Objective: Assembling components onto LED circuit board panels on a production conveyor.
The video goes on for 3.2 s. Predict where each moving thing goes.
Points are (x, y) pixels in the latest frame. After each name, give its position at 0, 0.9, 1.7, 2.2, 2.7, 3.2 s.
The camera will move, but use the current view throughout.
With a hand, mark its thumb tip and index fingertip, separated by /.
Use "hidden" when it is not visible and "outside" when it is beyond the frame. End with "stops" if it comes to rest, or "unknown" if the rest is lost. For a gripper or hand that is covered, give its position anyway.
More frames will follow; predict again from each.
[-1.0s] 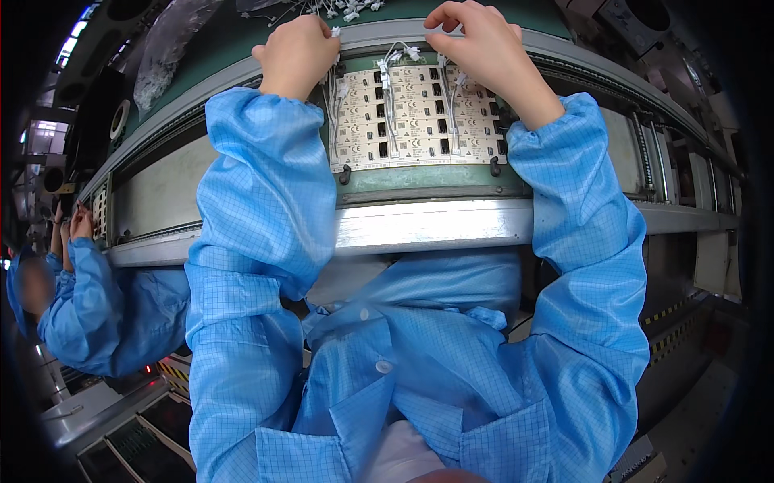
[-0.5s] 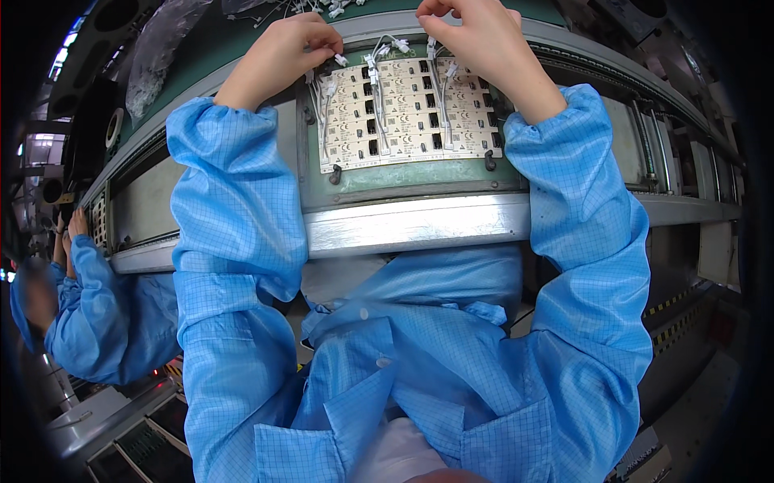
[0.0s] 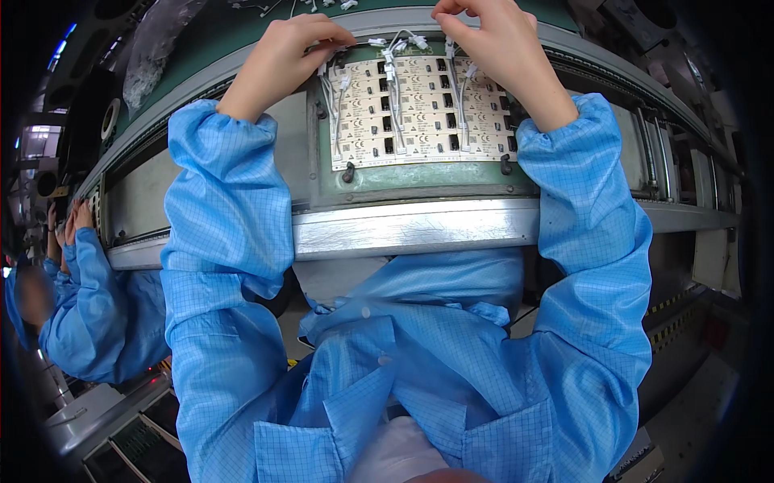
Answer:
grey wire lead with white connectors: (330, 94) (345, 100) (370, 88) (366, 86) (362, 91) hidden
left hand: (332, 46)/(350, 38) (346, 46)/(372, 32) (351, 54)/(342, 41) (349, 46)/(347, 40) (346, 50)/(347, 50) (318, 33)/(331, 30)
right hand: (444, 19)/(444, 19) (425, 5)/(406, 7) (386, 37)/(370, 30) (379, 42)/(378, 30) (367, 62)/(370, 55) (332, 91)/(338, 41)

